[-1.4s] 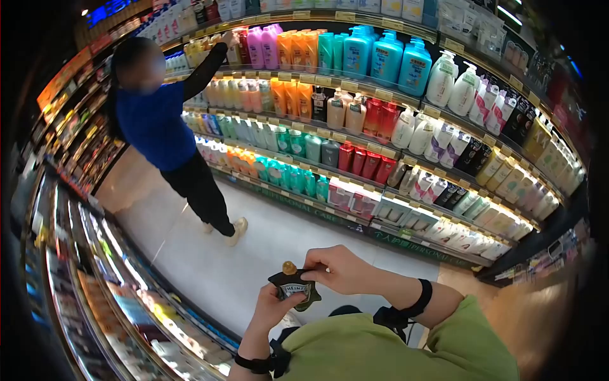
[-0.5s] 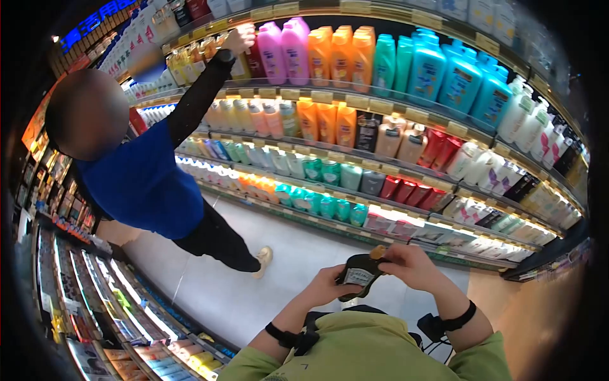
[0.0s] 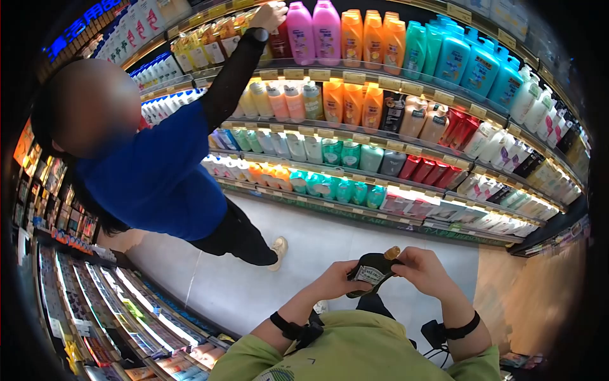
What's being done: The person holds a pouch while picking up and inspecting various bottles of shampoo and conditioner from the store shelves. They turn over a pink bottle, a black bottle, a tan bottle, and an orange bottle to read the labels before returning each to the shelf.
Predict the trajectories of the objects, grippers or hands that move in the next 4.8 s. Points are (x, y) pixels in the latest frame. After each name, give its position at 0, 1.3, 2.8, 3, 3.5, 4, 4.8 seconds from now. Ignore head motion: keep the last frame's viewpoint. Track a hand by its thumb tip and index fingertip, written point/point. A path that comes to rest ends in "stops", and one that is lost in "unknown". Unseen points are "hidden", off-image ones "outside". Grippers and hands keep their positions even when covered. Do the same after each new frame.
black Heinz sauce pouch: (369, 273) (298, 301) (311, 307) stops
left hand: (368, 287)/(372, 270) (298, 313)/(304, 295) (310, 318)/(315, 302) stops
right hand: (394, 269)/(397, 266) (318, 303)/(321, 297) (331, 311)/(336, 305) (335, 312)/(340, 305) (339, 313)/(341, 305) (334, 310)/(338, 303) (333, 313)/(338, 306)

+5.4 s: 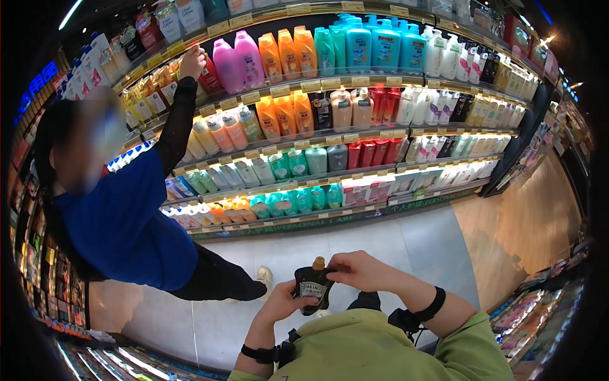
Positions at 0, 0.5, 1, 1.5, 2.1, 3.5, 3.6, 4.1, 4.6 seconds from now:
black Heinz sauce pouch: (313, 287) (317, 288) (326, 287) (323, 290) (304, 281) (132, 255) (127, 248) (119, 212) (116, 211)
left hand: (316, 302)/(314, 289) (319, 302)/(317, 289) (326, 301)/(324, 288) (323, 305)/(323, 288) (307, 297)/(305, 284) (134, 261)/(134, 254) (129, 254)/(129, 247) (119, 217)/(122, 214) (114, 215)/(117, 211)
right hand: (331, 277)/(332, 272) (334, 278)/(334, 273) (347, 278)/(347, 271) (345, 280)/(346, 276) (331, 275)/(328, 269) (154, 179)/(157, 172) (149, 166)/(155, 152) (151, 140)/(157, 145) (149, 140)/(155, 143)

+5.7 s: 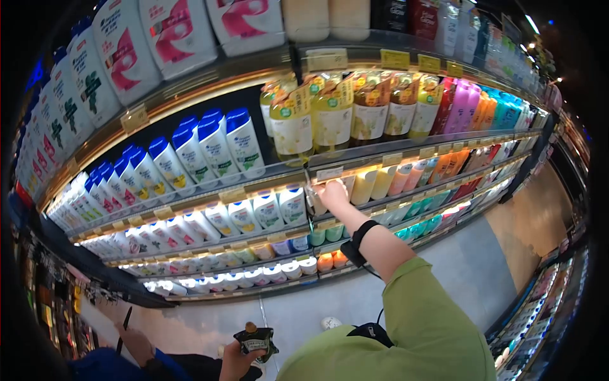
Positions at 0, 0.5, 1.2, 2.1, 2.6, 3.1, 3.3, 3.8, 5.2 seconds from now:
black Heinz sauce pouch: (256, 343) (263, 334) (378, 294) (419, 329) (438, 311) (435, 313) (435, 315) (446, 285) (489, 234)
peach-pink pump bottle: (400, 179) (400, 179) (400, 179) (400, 179) (400, 171) (409, 171) (408, 172) (464, 214) (489, 218)
left hand: (264, 353)/(259, 340) (267, 344)/(269, 338) (376, 307)/(373, 293) (429, 333)/(421, 327) (445, 313)/(440, 308) (442, 316)/(435, 311) (442, 318)/(434, 313) (448, 288)/(434, 278) (507, 248)/(495, 240)
right hand: (311, 184)/(321, 185) (310, 188)/(321, 194) (391, 289)/(386, 279) (434, 199)/(435, 187) (401, 165)/(400, 168) (416, 177)/(415, 177) (416, 180)/(416, 176) (488, 182)/(477, 184) (508, 179)/(497, 184)

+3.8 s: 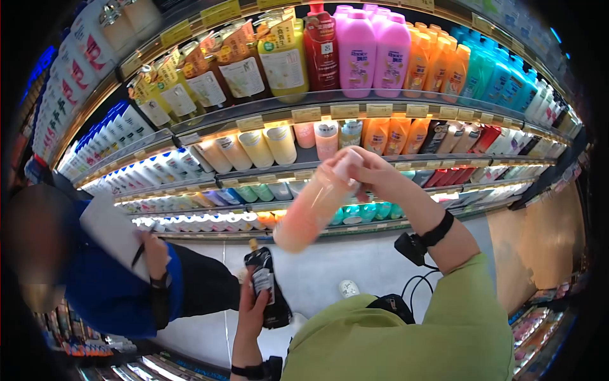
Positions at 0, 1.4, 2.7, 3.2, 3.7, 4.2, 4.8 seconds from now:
black Heinz sauce pouch: (266, 286) (325, 256) (335, 255) (344, 214) (375, 199) (380, 190) (304, 212)
peach-pink pump bottle: (313, 207) (367, 230) (377, 237) (399, 230) (411, 232) (409, 227) (361, 211)
left hand: (265, 291)/(254, 270) (366, 295)/(343, 270) (369, 284)/(355, 275) (378, 264)/(366, 252) (395, 258)/(383, 244) (400, 247)/(388, 233) (319, 236)/(316, 231)
right hand: (347, 167)/(335, 166) (403, 172)/(372, 174) (375, 200)/(361, 209) (410, 193)/(368, 187) (412, 197)/(376, 189) (411, 196)/(376, 188) (397, 172)/(370, 167)

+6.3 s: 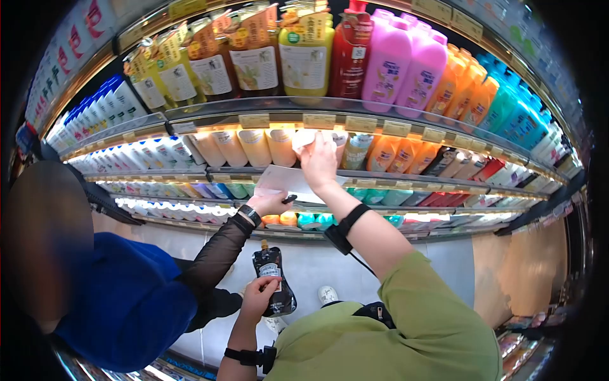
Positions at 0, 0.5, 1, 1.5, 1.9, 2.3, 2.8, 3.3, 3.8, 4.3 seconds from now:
black Heinz sauce pouch: (272, 277) (266, 285) (278, 282) (303, 287) (315, 311) (327, 326) (359, 304) (381, 291) (387, 287) (380, 302)
left hand: (277, 282)/(281, 281) (270, 290)/(274, 289) (278, 285)/(282, 283) (304, 289)/(306, 284) (313, 306)/(314, 301) (330, 326)/(324, 314) (363, 309)/(344, 291) (386, 293)/(368, 275) (392, 287)/(376, 271) (384, 303)/(370, 288)
right hand: (300, 148)/(314, 138) (297, 134)/(302, 137) (310, 154)/(315, 145) (371, 252)/(369, 241) (391, 287)/(389, 258) (402, 213)/(411, 189) (402, 152)/(401, 141) (422, 175)/(425, 154) (463, 165)/(466, 155) (454, 162)/(454, 157)

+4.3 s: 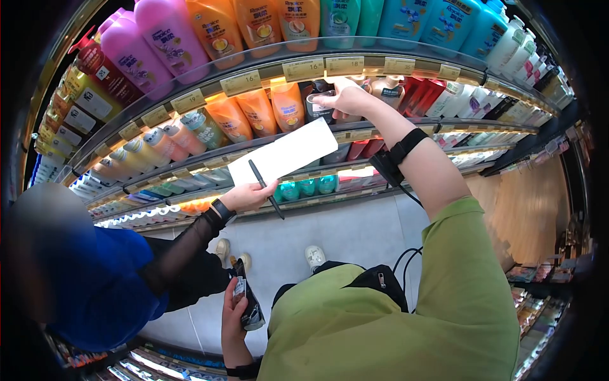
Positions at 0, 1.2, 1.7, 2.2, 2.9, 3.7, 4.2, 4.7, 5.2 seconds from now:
black Heinz sauce pouch: (245, 297) (327, 298) (374, 265) (392, 221) (382, 218) (445, 226) (446, 227) (446, 231) (447, 235)
black rectangular pump bottle: (320, 105) (371, 291) (412, 239) (412, 214) (396, 207) (432, 241) stops
left hand: (245, 299)/(235, 280) (321, 343)/(341, 311) (408, 312)/(397, 286) (429, 268)/(412, 233) (423, 273)/(407, 237) (445, 272)/(461, 244) (449, 271)/(459, 242) (449, 275)/(460, 247) (451, 276)/(459, 250)
right hand: (314, 102)/(325, 94) (452, 285)/(396, 257) (437, 190)/(398, 198) (429, 169)/(399, 181) (449, 147)/(423, 175) (422, 201)/(420, 216) (421, 205)/(420, 220) (422, 208)/(422, 224) (421, 210)/(426, 228)

